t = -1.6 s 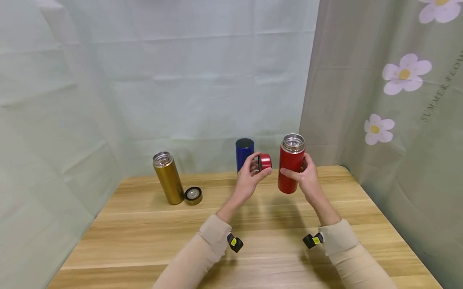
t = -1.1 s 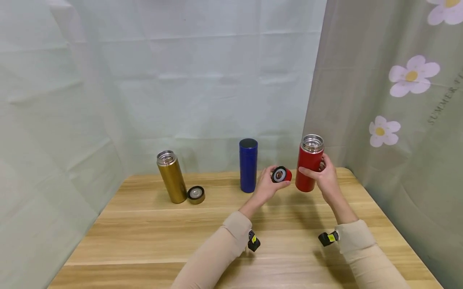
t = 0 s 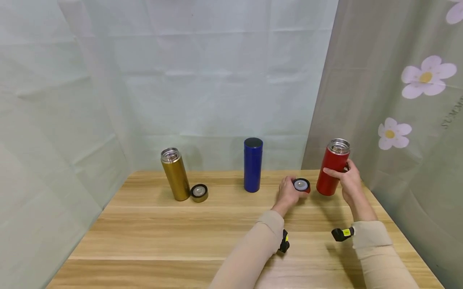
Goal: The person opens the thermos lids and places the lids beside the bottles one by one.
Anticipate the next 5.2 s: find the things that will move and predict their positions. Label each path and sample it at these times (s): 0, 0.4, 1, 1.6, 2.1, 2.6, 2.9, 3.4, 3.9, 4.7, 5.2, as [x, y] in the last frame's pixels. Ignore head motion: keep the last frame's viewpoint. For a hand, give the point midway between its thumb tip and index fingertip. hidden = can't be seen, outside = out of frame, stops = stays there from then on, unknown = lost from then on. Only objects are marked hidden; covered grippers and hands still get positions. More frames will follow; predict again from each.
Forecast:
left hand: [295, 186] [297, 189] [299, 191] [300, 191] [300, 186] [297, 180] [295, 176] [286, 172] [261, 169] [238, 167] [233, 165]
right hand: [325, 162] [326, 165] [324, 168] [324, 169] [326, 167] [334, 164] [344, 157] [334, 151] [305, 156] [278, 161] [269, 162]

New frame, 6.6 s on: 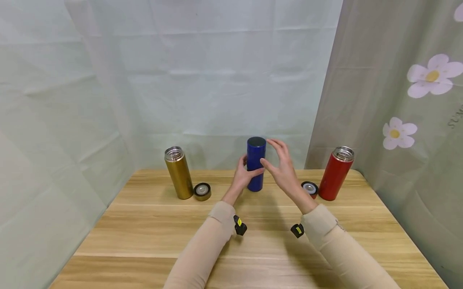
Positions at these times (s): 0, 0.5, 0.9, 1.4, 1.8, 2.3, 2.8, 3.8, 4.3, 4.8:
blue thermos bottle: [255, 165] [256, 164] [257, 164] [259, 167] [261, 174] [262, 174] [257, 174] [258, 178] [259, 180] [259, 182]
blue thermos lid: [256, 144] [257, 145] [258, 145] [261, 146] [264, 151] [265, 150] [259, 151] [261, 155] stops
left hand: [247, 160] [250, 163] [251, 162] [255, 166] [257, 172] [258, 173] [252, 174] [255, 181] stops
right hand: [256, 149] [258, 150] [257, 146] [256, 144] [255, 148] [255, 147] [249, 149] [251, 155] stops

